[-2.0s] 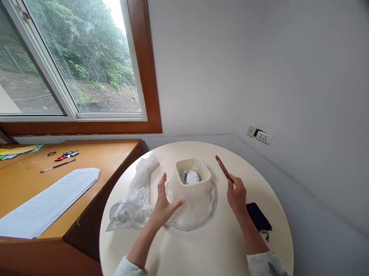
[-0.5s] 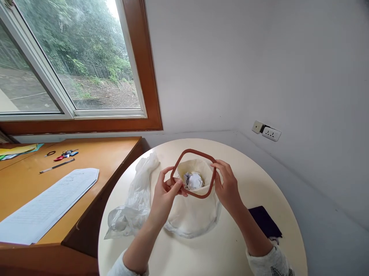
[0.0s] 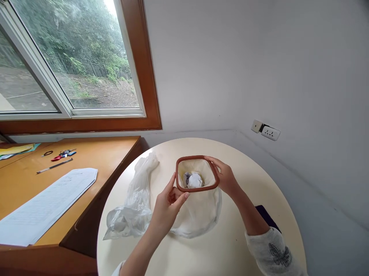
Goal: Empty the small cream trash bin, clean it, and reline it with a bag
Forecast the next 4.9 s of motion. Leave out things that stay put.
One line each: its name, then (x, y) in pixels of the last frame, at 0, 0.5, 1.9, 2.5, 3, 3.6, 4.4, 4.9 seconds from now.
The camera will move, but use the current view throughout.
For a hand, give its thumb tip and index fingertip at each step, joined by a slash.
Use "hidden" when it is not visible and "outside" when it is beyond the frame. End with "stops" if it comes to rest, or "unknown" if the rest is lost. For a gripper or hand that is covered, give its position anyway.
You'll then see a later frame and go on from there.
brown bin rim ring: (197, 173) (197, 172) (196, 174) (194, 175) (194, 175) (194, 175) (188, 179) (188, 182)
small cream trash bin: (196, 189) (196, 189) (196, 189) (196, 189) (196, 189) (196, 189) (191, 193) (189, 196)
translucent bin liner with paper scraps: (196, 205) (196, 205) (196, 205) (196, 205) (196, 205) (196, 205) (198, 219) (186, 221)
left hand: (187, 192)/(175, 171) (184, 185)/(179, 173) (184, 187)/(182, 174) (192, 167)/(191, 156) (192, 170)/(190, 158) (189, 169)/(189, 159) (193, 205)/(188, 187) (172, 191)/(175, 191)
right hand: (212, 165)/(205, 158) (209, 163)/(201, 157) (209, 170)/(200, 158) (195, 172)/(198, 160) (197, 175)/(198, 162) (200, 174)/(199, 162) (201, 156)/(206, 148) (219, 188)/(220, 175)

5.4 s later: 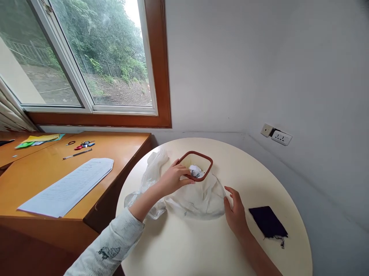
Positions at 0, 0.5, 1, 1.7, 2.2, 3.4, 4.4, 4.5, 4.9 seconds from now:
brown bin rim ring: (194, 166) (188, 155) (183, 148) stops
small cream trash bin: (195, 178) (189, 166) (184, 158) stops
translucent bin liner with paper scraps: (196, 192) (193, 176) (188, 168) (188, 166) (185, 165) stops
purple cloth: (268, 222) (268, 222) (268, 222) (268, 222) (268, 222) (191, 201) (183, 194) (183, 195) (181, 192)
left hand: (197, 182)/(194, 181) (196, 165)/(191, 167) (190, 156)/(185, 158) (188, 154)/(184, 155) (188, 179)/(189, 172) (181, 198)/(182, 205) (194, 203)/(192, 190) (195, 205)/(192, 190) (194, 199)/(189, 186)
right hand: (226, 197)/(225, 187) (225, 199)/(222, 191) (225, 199)/(221, 192) (225, 199)/(221, 193) (249, 215)/(244, 202) (184, 215)/(182, 197) (207, 190)/(200, 189) (208, 191)/(201, 190) (205, 195)/(199, 193)

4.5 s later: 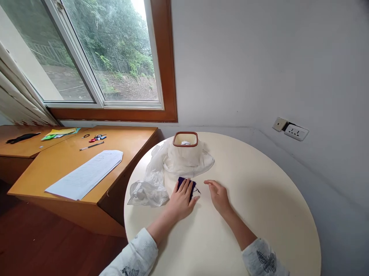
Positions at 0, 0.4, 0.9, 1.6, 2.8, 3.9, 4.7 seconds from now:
purple cloth: (186, 186) (185, 183) (185, 182) (182, 181) stops
left hand: (198, 197)/(196, 182) (197, 191)/(193, 178) (196, 188)/(191, 177) (192, 185)/(187, 175) (185, 185)/(185, 175) (195, 197)/(191, 182) (196, 233)/(201, 210)
right hand: (211, 184)/(204, 183) (208, 187)/(202, 185) (207, 188)/(202, 188) (208, 191)/(204, 190) (205, 189)/(204, 188) (221, 196)/(228, 204) (224, 232)/(217, 209)

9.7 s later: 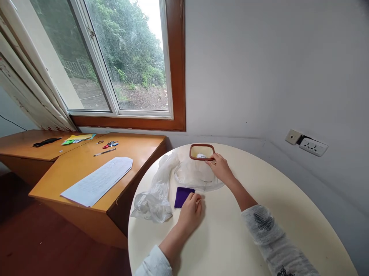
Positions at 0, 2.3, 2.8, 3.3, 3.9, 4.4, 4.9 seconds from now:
brown bin rim ring: (202, 152) (226, 187) (225, 182) (272, 172) (266, 186) (263, 188) (263, 188)
small cream trash bin: (202, 163) (223, 200) stops
translucent bin liner with paper scraps: (199, 172) (222, 210) stops
right hand: (207, 161)/(209, 161) (232, 206)/(229, 207) (229, 204)/(227, 205) (266, 186)/(265, 183) (260, 195)/(258, 193) stops

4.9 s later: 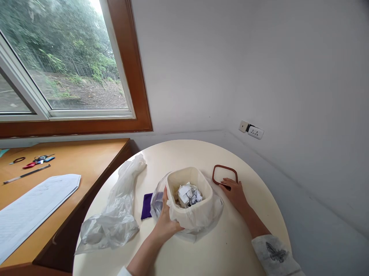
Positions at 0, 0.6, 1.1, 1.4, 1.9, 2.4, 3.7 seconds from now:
translucent bin liner with paper scraps: (189, 208) (189, 207) (190, 209) (190, 209) (190, 210) (189, 212) (190, 196)
right hand: (222, 184)/(221, 182) (227, 181)/(228, 184) (219, 187)/(220, 191) (213, 196)/(213, 196) (214, 197)/(213, 192) (212, 190)/(213, 192) (245, 169)/(244, 167)

